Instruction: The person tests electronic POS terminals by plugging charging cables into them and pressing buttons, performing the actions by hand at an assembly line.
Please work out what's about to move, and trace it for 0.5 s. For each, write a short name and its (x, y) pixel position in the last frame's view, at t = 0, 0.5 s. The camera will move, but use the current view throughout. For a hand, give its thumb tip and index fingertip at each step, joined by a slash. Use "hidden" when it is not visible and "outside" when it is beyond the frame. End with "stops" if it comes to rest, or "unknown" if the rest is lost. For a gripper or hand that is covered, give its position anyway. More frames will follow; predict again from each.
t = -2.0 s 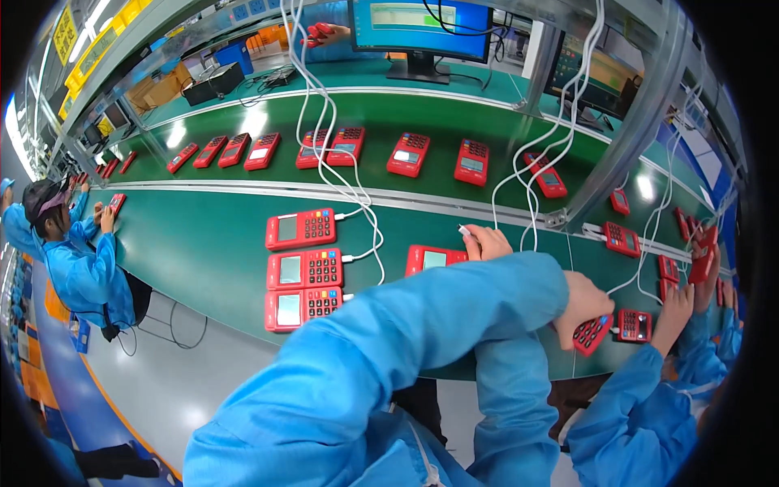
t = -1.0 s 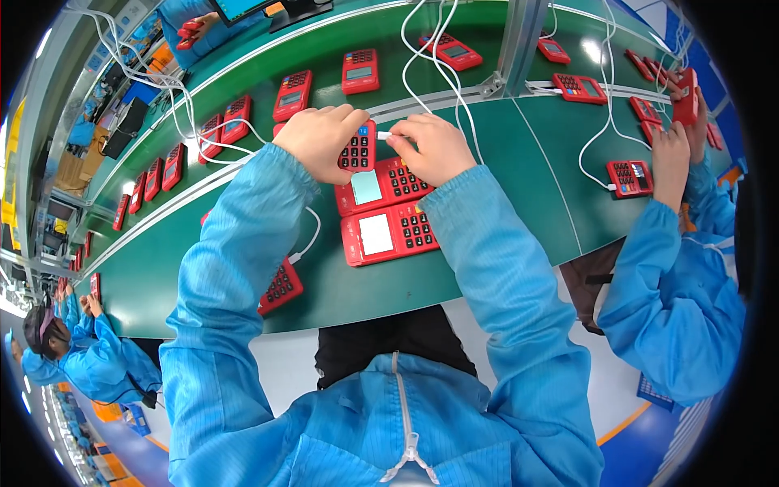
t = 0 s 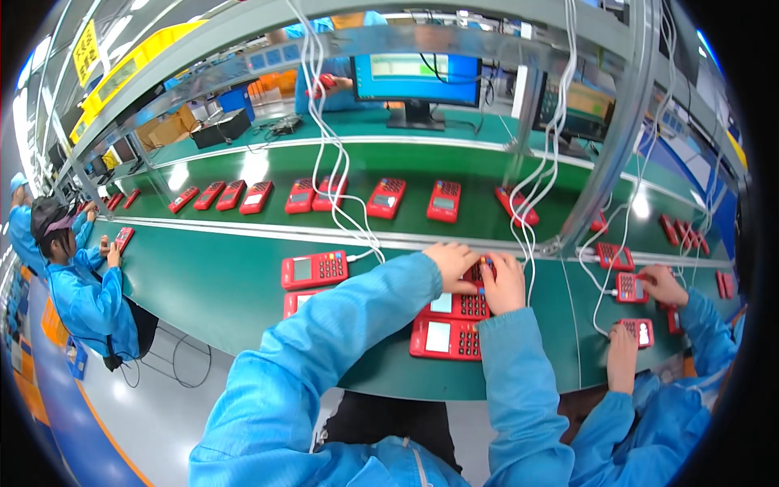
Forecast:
left hand: (469, 290)/(475, 256) (310, 250)/(308, 232)

